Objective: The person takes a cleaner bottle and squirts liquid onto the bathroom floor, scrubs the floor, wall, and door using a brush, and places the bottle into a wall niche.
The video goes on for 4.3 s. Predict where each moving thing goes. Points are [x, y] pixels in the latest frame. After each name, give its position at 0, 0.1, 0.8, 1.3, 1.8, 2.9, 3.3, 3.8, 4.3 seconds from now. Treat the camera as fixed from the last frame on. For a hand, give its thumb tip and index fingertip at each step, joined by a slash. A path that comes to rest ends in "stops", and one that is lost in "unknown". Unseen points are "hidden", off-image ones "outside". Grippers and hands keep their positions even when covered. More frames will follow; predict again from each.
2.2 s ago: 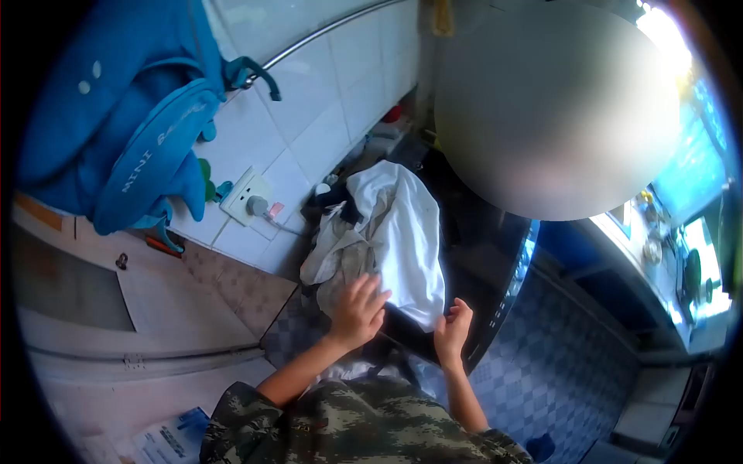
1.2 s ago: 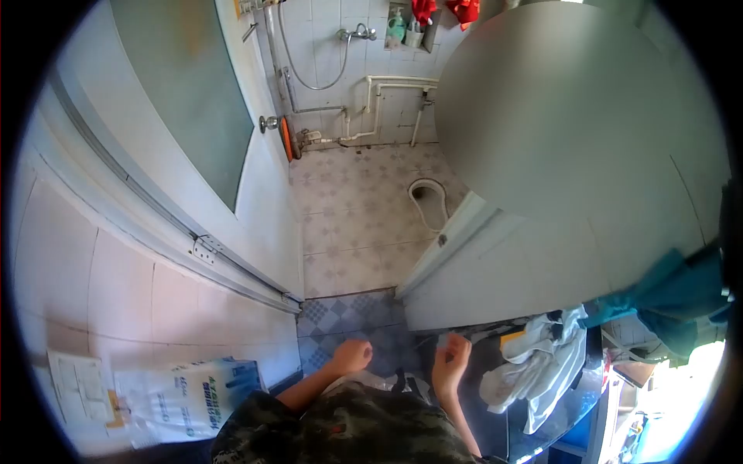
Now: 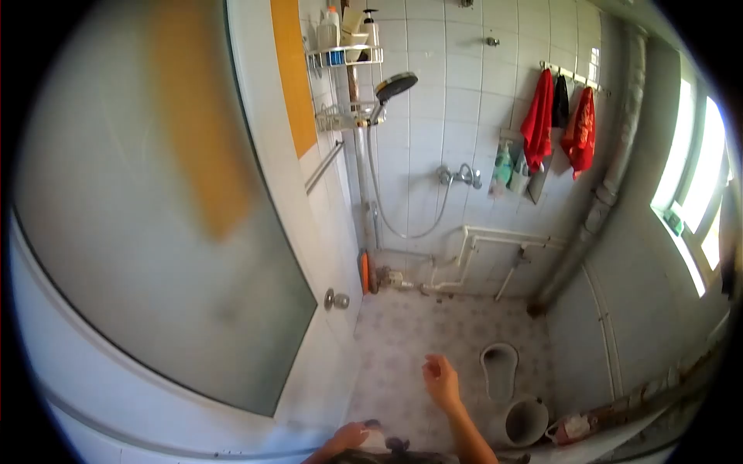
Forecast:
white cleaner bottle with orange cap: [333, 28] [333, 28] [333, 28] [333, 28] [335, 18] [465, 83] [439, 255] [473, 301] [483, 300]
left hand: [371, 434]/[366, 430] [376, 423]/[372, 421] [401, 266]/[401, 265] [397, 176]/[393, 177] [382, 172]/[377, 172] [383, 229]/[385, 225] [432, 277]/[432, 275] [465, 309]/[462, 310] [473, 273]/[475, 274]
right hand: [428, 368]/[430, 357] [431, 348]/[433, 336] [451, 77]/[448, 72] [367, 18]/[361, 13] [334, 24]/[335, 20] [477, 61]/[475, 55] [443, 244]/[446, 239] [470, 308]/[468, 310] [489, 315]/[483, 312]

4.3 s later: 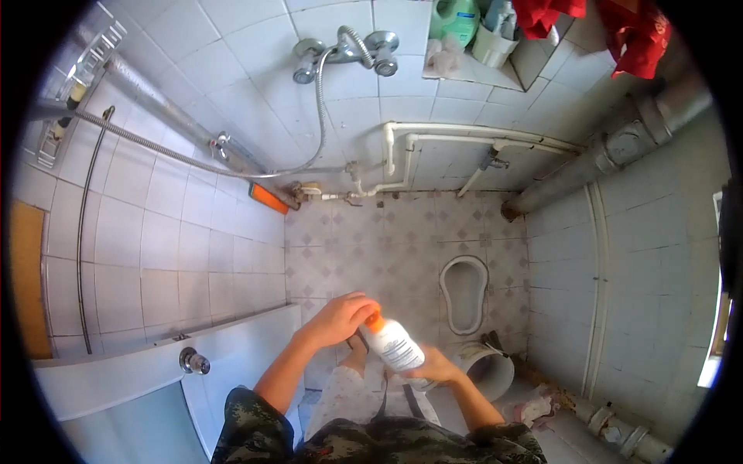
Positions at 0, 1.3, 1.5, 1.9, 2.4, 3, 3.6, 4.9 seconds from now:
white cleaner bottle with orange cap: [395, 345] [364, 259] [399, 240] [402, 263] [420, 222] [564, 320] [591, 320] [538, 349]
left hand: [369, 310]/[376, 306] [320, 388]/[319, 384] [302, 377]/[301, 378] [300, 378]/[299, 377] [315, 379]/[315, 377] [408, 383]/[407, 376] [419, 377]/[417, 371] [377, 390]/[378, 384]
right hand: [404, 374]/[400, 350] [368, 268]/[370, 260] [399, 248]/[402, 244] [404, 275]/[409, 268] [422, 226]/[425, 225] [565, 317]/[566, 316] [593, 322]/[595, 321] [538, 352]/[540, 350]

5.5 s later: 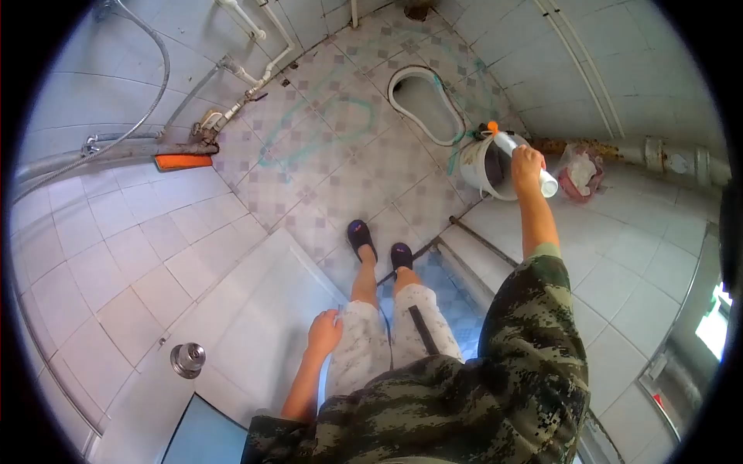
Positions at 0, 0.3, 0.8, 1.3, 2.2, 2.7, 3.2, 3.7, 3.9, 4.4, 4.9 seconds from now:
white cleaner bottle with orange cap: [520, 157] [532, 159] [539, 155] [521, 179] [466, 150] [444, 169] [277, 187] [234, 170] [259, 133] [310, 58] [351, 24]
left hand: [340, 321]/[336, 314] [368, 326]/[365, 320] [378, 337]/[375, 330] [379, 340]/[375, 333] [372, 332]/[367, 325] [361, 331]/[357, 325] [350, 319]/[350, 316] [333, 314]/[333, 311] [336, 308]/[337, 307] [353, 280]/[352, 280] [386, 236]/[382, 234]
right hand: [522, 158]/[524, 156] [535, 159]/[538, 157] [540, 157]/[542, 152] [522, 182]/[524, 177] [471, 155]/[471, 152] [445, 180]/[452, 173] [287, 192]/[287, 188] [237, 171]/[238, 170] [262, 136]/[262, 134] [318, 69]/[324, 65] [362, 32]/[365, 29]

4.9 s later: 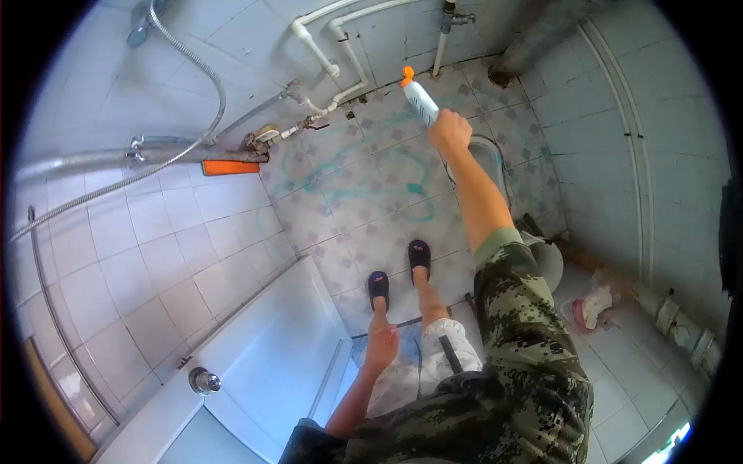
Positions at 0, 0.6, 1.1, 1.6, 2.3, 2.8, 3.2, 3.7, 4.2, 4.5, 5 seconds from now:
white cleaner bottle with orange cap: [428, 111] [476, 142] [444, 152] [372, 54] hidden hidden hidden hidden hidden hidden hidden
left hand: [396, 333]/[394, 327] [393, 339]/[389, 334] [376, 335]/[374, 328] [307, 315]/[308, 314] [331, 303]/[329, 304] [364, 297]/[361, 292] [353, 318]/[353, 316] [321, 279]/[322, 276] [324, 217]/[323, 209] [301, 219]/[299, 209] [310, 219]/[308, 210]
right hand: [438, 125]/[442, 122] [471, 150]/[478, 149] [426, 171]/[432, 156] [352, 72]/[376, 54] unknown

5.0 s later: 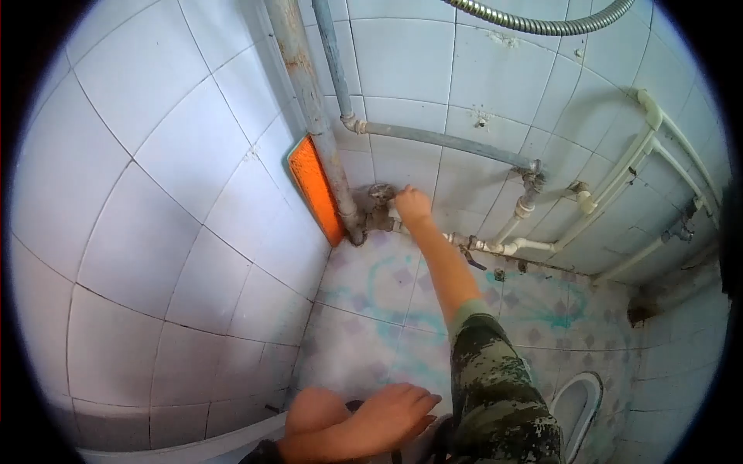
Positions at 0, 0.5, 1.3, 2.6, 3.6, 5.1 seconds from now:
white scrub brush with yellow bristles: [398, 203] [397, 204] [399, 318] [356, 259] [384, 247] [322, 332]
left hand: [429, 420]/[437, 400] [415, 422]/[416, 404] outside/[441, 448] [378, 425]/[385, 402] [371, 425]/[382, 401] outside/[388, 446]
right hand: [399, 199]/[402, 199] [401, 206]/[402, 203] [411, 322]/[414, 307] [356, 274]/[359, 255] [381, 261]/[387, 241] [334, 343]/[325, 329]

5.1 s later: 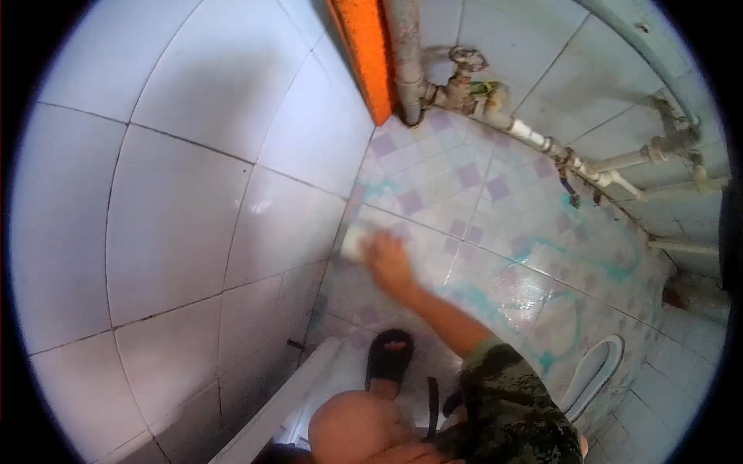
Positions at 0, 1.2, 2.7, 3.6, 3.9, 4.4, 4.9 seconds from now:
white scrub brush with yellow bristles: [359, 242] [338, 221] [320, 278] [305, 248] [276, 163] [253, 113] [272, 104]
left hand: outside/[458, 447] outside/[456, 434] outside/[456, 448] outside/[438, 463] outside/[389, 449] outside/[541, 443] [472, 439]/[497, 400]
right hand: [375, 259]/[364, 240] [329, 215]/[348, 214] [305, 289]/[324, 273] [289, 269]/[313, 236] [261, 210]/[286, 154] [241, 175]/[263, 109] [251, 151]/[290, 83]

